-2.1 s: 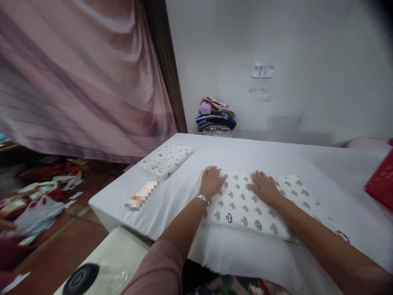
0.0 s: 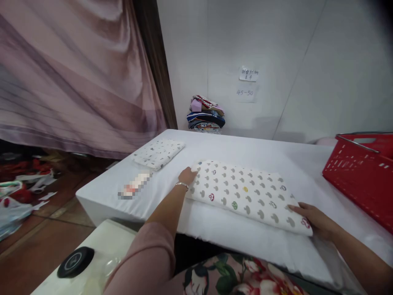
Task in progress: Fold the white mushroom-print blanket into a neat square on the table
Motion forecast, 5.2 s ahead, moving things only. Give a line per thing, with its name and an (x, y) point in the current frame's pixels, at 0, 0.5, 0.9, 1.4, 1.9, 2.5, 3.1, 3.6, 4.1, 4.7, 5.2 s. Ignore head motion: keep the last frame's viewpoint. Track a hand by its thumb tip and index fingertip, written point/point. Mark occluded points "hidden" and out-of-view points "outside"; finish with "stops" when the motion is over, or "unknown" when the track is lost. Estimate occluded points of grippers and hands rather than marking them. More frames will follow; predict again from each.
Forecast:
white mushroom-print blanket: (244, 192) (246, 195) (245, 194) (242, 192) (236, 193) (236, 183) (234, 181) (230, 172) stops
left hand: (196, 172)/(192, 171) (229, 178)/(224, 170) (237, 179)/(231, 169) (215, 169)/(210, 162) (200, 165)/(193, 167) (210, 151)/(203, 152) (213, 147)/(208, 147) (273, 170)/(269, 167) (277, 172)/(276, 173) stops

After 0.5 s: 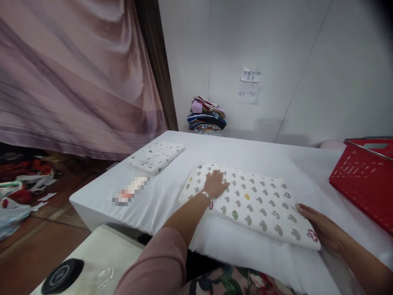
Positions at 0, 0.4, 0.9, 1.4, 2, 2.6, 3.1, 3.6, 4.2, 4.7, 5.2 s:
white mushroom-print blanket: (247, 200) (246, 199) (242, 197) (236, 198) (236, 187) (235, 184) (230, 175) stops
left hand: (229, 182)/(224, 173) (237, 183)/(231, 173) (215, 172)/(210, 165) (199, 168)/(192, 169) (210, 153)/(202, 153) (213, 149)/(207, 148) (276, 175)/(271, 171) (279, 177)/(278, 178) (281, 177)/(280, 176) (280, 176)/(279, 177) (283, 175)/(281, 179)

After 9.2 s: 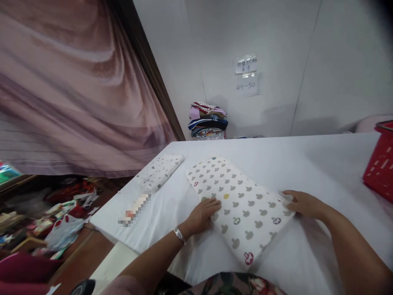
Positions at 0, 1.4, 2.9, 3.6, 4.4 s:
left hand: (210, 217)/(221, 209) (239, 174)/(241, 175) (245, 173)/(244, 176) (245, 175)/(245, 176) (222, 159)/(226, 158)
right hand: (289, 205)/(281, 194) (278, 198)/(273, 190) (275, 194)/(274, 199) (272, 196)/(271, 190) (257, 204)/(255, 191)

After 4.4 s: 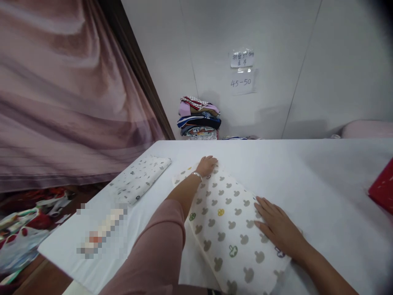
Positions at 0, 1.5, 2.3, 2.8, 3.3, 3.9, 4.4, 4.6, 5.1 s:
left hand: (216, 165)/(219, 163) (222, 166)/(223, 167) (219, 168)/(223, 169) (223, 169)/(223, 170) (223, 171)/(224, 171) (222, 171)/(222, 172) (223, 171)/(226, 168) (224, 168)/(226, 170) (221, 166)/(221, 161)
right hand: (257, 223)/(254, 205) (258, 223)/(253, 205) (263, 216)/(259, 200) (264, 213)/(260, 203) (267, 212)/(262, 203) (271, 210)/(268, 209) (273, 210)/(273, 217) (275, 212)/(275, 217) (273, 212)/(270, 210)

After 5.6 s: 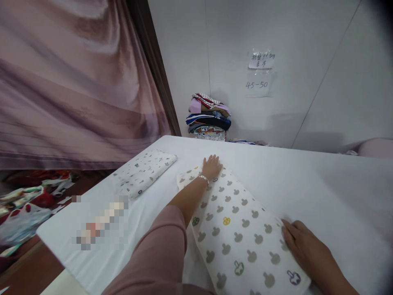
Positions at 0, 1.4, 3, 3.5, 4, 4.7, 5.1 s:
white mushroom-print blanket: (234, 228) (236, 244) outside (220, 215) stops
right hand: (285, 229)/(280, 226) (304, 289)/(302, 283) outside (236, 187)/(239, 189) (235, 184)/(240, 186) (229, 186)/(227, 184) (230, 186)/(229, 186)

